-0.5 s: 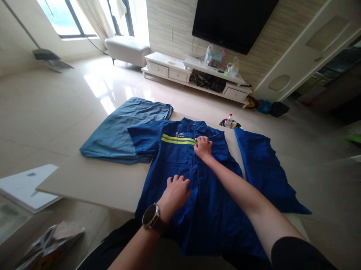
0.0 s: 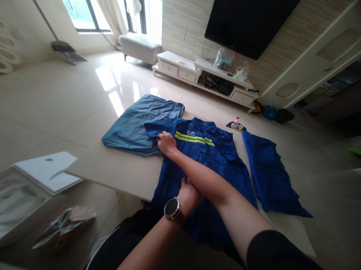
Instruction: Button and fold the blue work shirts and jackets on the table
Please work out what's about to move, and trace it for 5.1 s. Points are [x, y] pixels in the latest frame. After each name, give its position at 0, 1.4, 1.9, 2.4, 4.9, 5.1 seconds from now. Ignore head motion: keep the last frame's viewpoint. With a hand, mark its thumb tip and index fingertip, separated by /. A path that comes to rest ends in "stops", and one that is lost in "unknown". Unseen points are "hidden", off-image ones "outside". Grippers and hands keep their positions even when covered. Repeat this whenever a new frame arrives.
dark blue work shirt with yellow stripes: [206, 164] [204, 182] [216, 193] outside [326, 171] [282, 180]
right hand: [161, 139]/[160, 140] [260, 217]/[261, 220] unknown

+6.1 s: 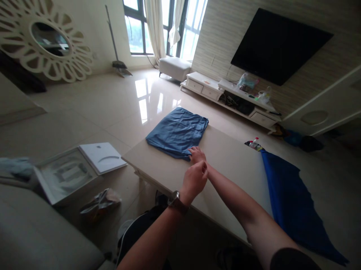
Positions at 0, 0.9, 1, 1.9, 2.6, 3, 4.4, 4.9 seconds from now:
light blue work shirt with yellow stripe: [179, 133] [239, 137] [252, 138] outside outside hidden outside [243, 191]
left hand: [207, 170]/[208, 172] [240, 192]/[228, 163] [247, 202]/[235, 172] outside/[281, 265] outside unknown

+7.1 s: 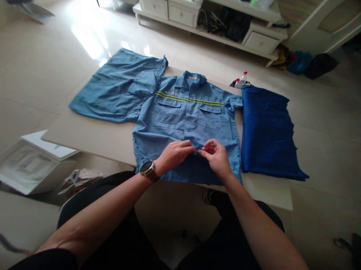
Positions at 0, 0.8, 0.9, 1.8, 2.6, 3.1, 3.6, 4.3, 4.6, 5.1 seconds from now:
light blue work shirt with yellow stripe: [189, 126] [186, 126] [186, 127] [184, 129] [186, 129] [187, 130] [186, 131] [185, 134] [185, 135] [186, 139]
left hand: [191, 150]/[194, 153] [190, 164]/[192, 170] [185, 170]/[188, 174] [192, 155]/[183, 156] [185, 152]/[187, 158] [185, 153]/[189, 155] [184, 156]/[189, 157] [185, 180]/[172, 179] [188, 160]/[179, 163] [185, 152]/[187, 152]
right hand: [196, 150]/[205, 147] [197, 154]/[196, 151] [199, 154]/[196, 151] [193, 148]/[195, 153] [192, 148]/[193, 151] [193, 149]/[193, 148] [192, 149]/[192, 149] [186, 158]/[187, 156] [192, 151]/[190, 155] [187, 152]/[190, 153]

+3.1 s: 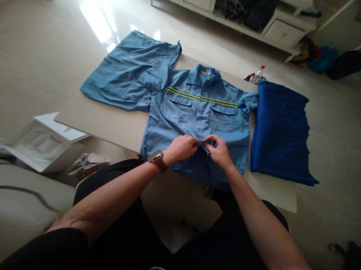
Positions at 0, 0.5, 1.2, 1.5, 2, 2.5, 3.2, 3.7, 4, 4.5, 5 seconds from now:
light blue work shirt with yellow stripe: [199, 123] [198, 124] [196, 127] [196, 128] [196, 132] [196, 134] [196, 135] [196, 137] [197, 137] [195, 140] [195, 140]
left hand: [195, 146]/[198, 148] [193, 150]/[198, 151] [192, 173]/[180, 171] [197, 153]/[187, 155] [195, 145]/[196, 145] [191, 157]/[193, 157] [196, 148]/[192, 144] [195, 144]/[196, 144] [191, 143]/[196, 143] [190, 151]/[190, 151] [190, 148]/[190, 148]
right hand: [204, 143]/[203, 142] [203, 143]/[202, 143] [195, 151]/[195, 149] [202, 145]/[199, 149] [198, 145]/[200, 146] [202, 152]/[203, 154] [200, 144]/[199, 146] [204, 139]/[205, 145] [212, 136]/[212, 140] [195, 149]/[196, 142] [195, 146]/[197, 150]

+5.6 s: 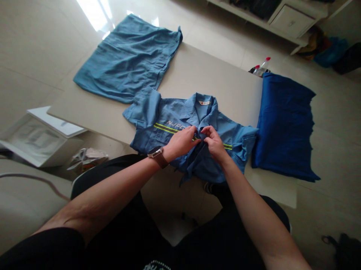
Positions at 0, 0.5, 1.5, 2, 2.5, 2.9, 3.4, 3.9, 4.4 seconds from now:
light blue work shirt with yellow stripe: [196, 139] [196, 139] [187, 149] [188, 150] [202, 113] [193, 128] [199, 109] [200, 115] [200, 115]
left hand: [198, 140]/[196, 136] [193, 137]/[197, 137] [163, 128]/[166, 118] [149, 127]/[142, 131] outside [175, 148]/[180, 135] [189, 126]/[192, 113] [184, 162]/[193, 141] [199, 160]/[202, 139]
right hand: [204, 141]/[203, 133] [203, 138]/[203, 132] [229, 144]/[234, 135] [245, 144]/[246, 147] outside [211, 161]/[213, 149] [217, 133]/[216, 124] [195, 157]/[194, 148] [161, 177]/[162, 152]

